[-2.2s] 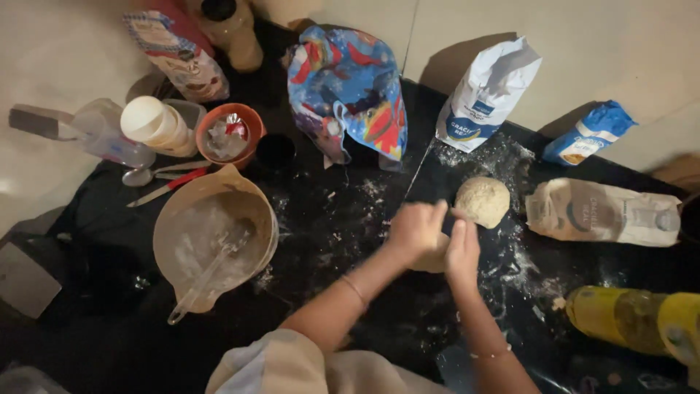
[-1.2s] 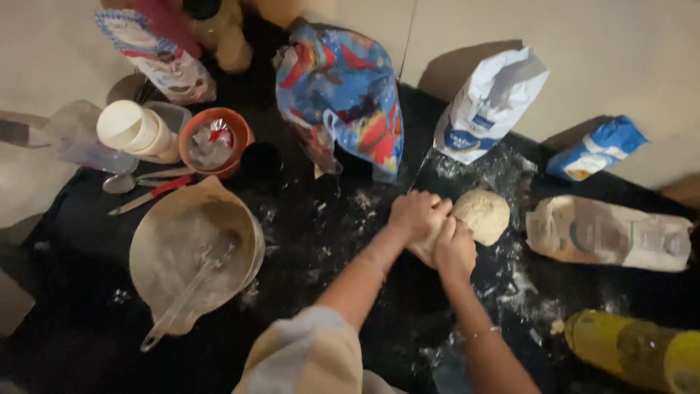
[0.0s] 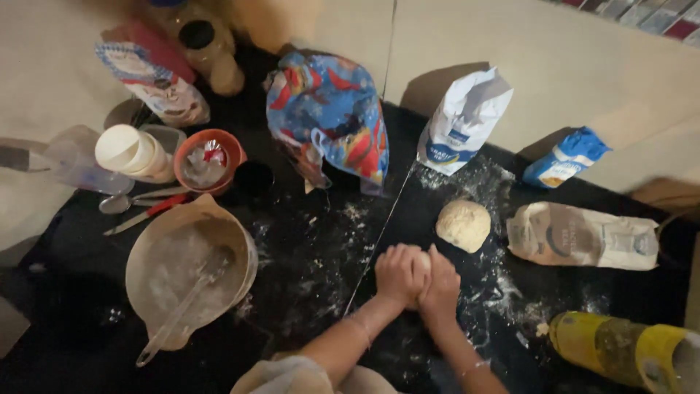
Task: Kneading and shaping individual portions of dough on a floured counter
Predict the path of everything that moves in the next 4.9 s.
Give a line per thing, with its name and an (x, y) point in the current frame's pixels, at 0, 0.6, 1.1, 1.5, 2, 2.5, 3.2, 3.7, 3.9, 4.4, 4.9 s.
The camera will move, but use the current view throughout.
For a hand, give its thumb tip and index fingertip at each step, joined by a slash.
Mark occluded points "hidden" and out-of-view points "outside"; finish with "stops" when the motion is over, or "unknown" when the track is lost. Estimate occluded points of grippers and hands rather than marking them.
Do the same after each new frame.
ball of dough: (420, 274) (413, 206) stops
ball of dough: (464, 224) (466, 229) (444, 251) (400, 290) (406, 307) (410, 258) (414, 308) (415, 278) (416, 267) (409, 275) (406, 310)
left hand: (422, 264)/(417, 256) (418, 237)/(417, 224) (422, 244)/(419, 229) (396, 276)/(388, 274) (407, 300)/(407, 279) (409, 228)/(402, 227) (409, 293)/(409, 275) (416, 268)/(414, 264) (419, 238)/(417, 244) (394, 230)/(395, 248) (407, 309)/(405, 287)
right hand: (427, 272)/(433, 250) (434, 236)/(435, 230) (440, 267)/(456, 253) (427, 280)/(429, 271) (414, 302)/(413, 283) (424, 229)/(426, 229) (430, 293)/(423, 280) (430, 263)/(423, 260) (439, 229)/(433, 238) (434, 232)/(423, 247) (416, 307)/(417, 288)

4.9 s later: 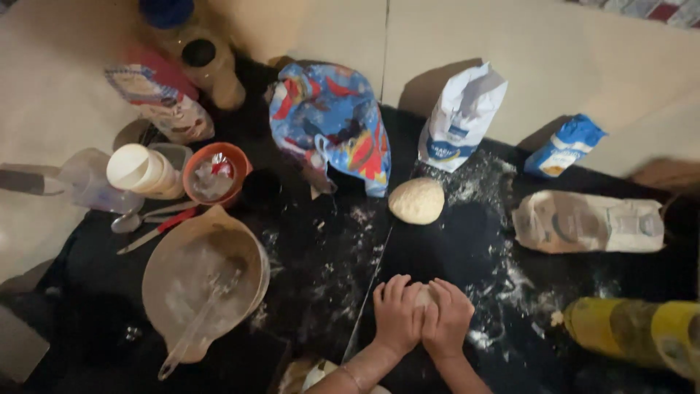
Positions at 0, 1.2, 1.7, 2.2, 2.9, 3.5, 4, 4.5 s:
ball of dough: (423, 302) (425, 295) (420, 302) (425, 246) (427, 304) (424, 268) (425, 246) (425, 304)
left hand: (424, 301)/(420, 280) (400, 250)/(400, 263) (420, 299)/(414, 274) (410, 212)/(406, 213) (427, 314)/(418, 319) (419, 254)/(414, 264) (418, 215)/(414, 227) (426, 327)/(423, 318)
right hand: (432, 299)/(432, 281) (462, 258)/(448, 273) (432, 303)/(425, 286) (450, 216)/(449, 216) (433, 315)/(439, 327) (436, 255)/(440, 268) (446, 213)/(446, 224) (438, 317)/(445, 333)

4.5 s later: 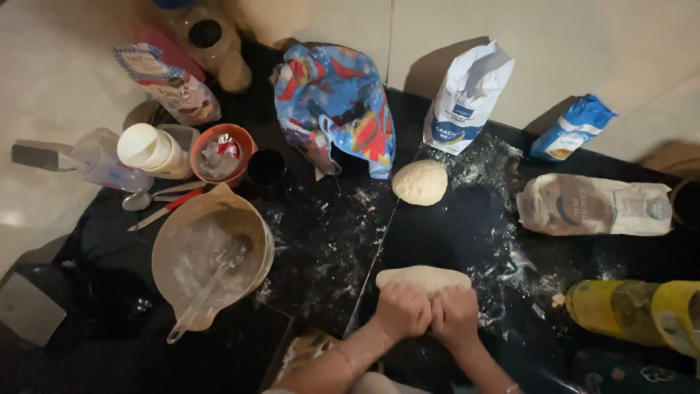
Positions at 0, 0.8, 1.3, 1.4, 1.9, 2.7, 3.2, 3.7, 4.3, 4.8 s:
ball of dough: (424, 282) (426, 233) (426, 262) (426, 273) (424, 256) (420, 233) (412, 277) (409, 253) (409, 281) (435, 267)
left hand: (425, 305)/(422, 297) (419, 202)/(416, 211) (430, 264)/(422, 263) (429, 290)/(427, 284) (423, 256)/(417, 260) (399, 210)/(386, 210) (422, 222)/(412, 237) (409, 192)/(405, 204) (408, 239)/(399, 248) (434, 240)/(428, 258)
right hand: (436, 295)/(442, 310) (447, 200)/(445, 210) (436, 256)/(442, 269) (435, 282)/(440, 298) (430, 257)/(441, 268) (439, 213)/(451, 236) (422, 255)/(423, 281) (439, 257)/(428, 282) (415, 256)/(407, 252) (445, 241)/(441, 256)

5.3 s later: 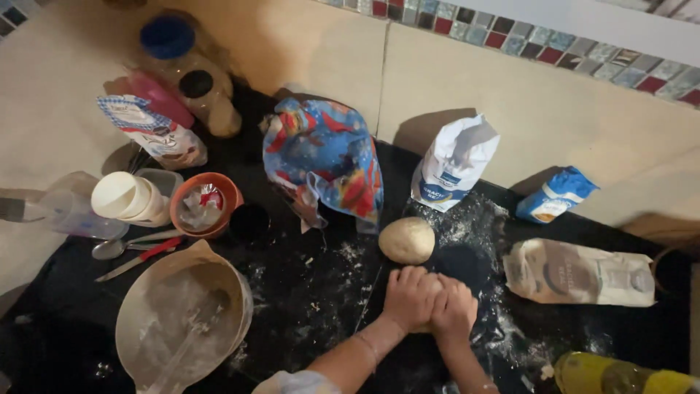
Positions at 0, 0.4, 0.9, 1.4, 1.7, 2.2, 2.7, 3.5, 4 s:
ball of dough: (431, 302) (421, 297) (417, 323) (416, 320) (423, 304) (411, 313) (411, 320) (414, 296) (411, 304)
left hand: (437, 295)/(433, 278) (406, 275)/(399, 271) (409, 308)/(392, 300) (401, 278)/(403, 287) (411, 274)/(417, 272) (405, 296)/(383, 286) (420, 356)/(408, 285) (409, 301)/(412, 302) (404, 305)/(403, 284)
right hand: (444, 294)/(441, 277) (448, 280)/(443, 274) (435, 309)/(438, 310) (435, 294)/(434, 308) (432, 301)/(439, 264) (427, 342)/(432, 304) (405, 345)/(416, 310) (424, 310)/(419, 293) (417, 337)/(426, 298)

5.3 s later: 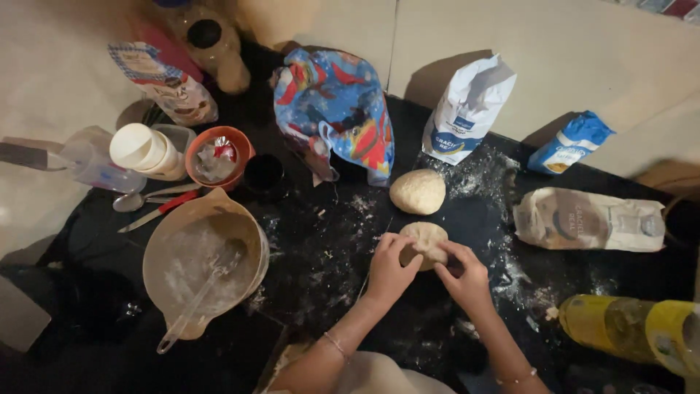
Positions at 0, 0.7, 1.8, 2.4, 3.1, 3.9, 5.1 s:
ball of dough: (423, 245) (425, 263) (422, 289) (440, 256) (439, 250) (430, 251) (430, 253)
left hand: (421, 255)/(414, 241) (403, 263)/(396, 254) (423, 260)/(417, 275) (432, 251)/(440, 248) (441, 234)/(435, 237) (433, 226)/(424, 232) (445, 329)/(443, 287)
right hand: (437, 262)/(441, 242) (458, 256)/(458, 251) (432, 260)/(436, 275) (464, 262)/(456, 260) (452, 239)/(443, 231) (446, 222)/(448, 237) (446, 216)/(446, 236)

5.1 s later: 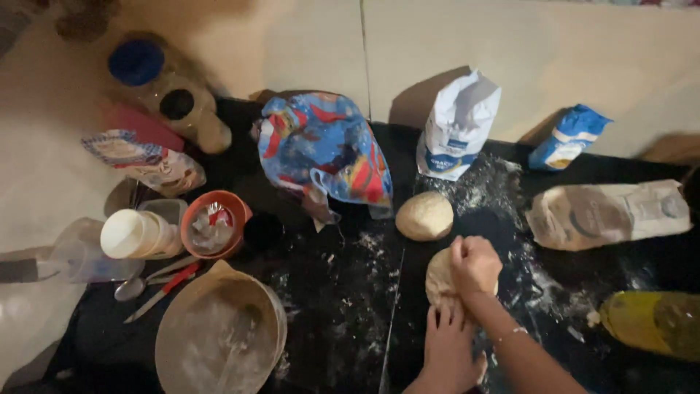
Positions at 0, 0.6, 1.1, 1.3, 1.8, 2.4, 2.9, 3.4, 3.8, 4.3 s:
ball of dough: (424, 216) (424, 216) (424, 216) (424, 216) (424, 216) (424, 216) (424, 216) (423, 211) (420, 218) (469, 192)
ball of dough: (451, 278) (456, 261) (457, 281) (455, 268) (459, 260) (456, 269) (456, 267) (455, 273) (456, 272) (460, 268)
left hand: (485, 357)/(472, 310) (487, 345)/(475, 293) (491, 346)/(479, 305) (484, 345)/(476, 302) (482, 340)/(477, 296) (481, 343)/(478, 303) (481, 341)/(476, 300) (483, 343)/(478, 302) (481, 343)/(478, 297) (483, 340)/(477, 296)
right hand: (458, 237)/(463, 257) (466, 188)/(469, 203) (455, 262)/(463, 284) (456, 233)/(460, 247) (457, 195)/(460, 212) (448, 226)/(452, 244) (445, 196)/(451, 205) (429, 213)/(462, 197) (422, 224)/(439, 214) (477, 190)/(504, 189)

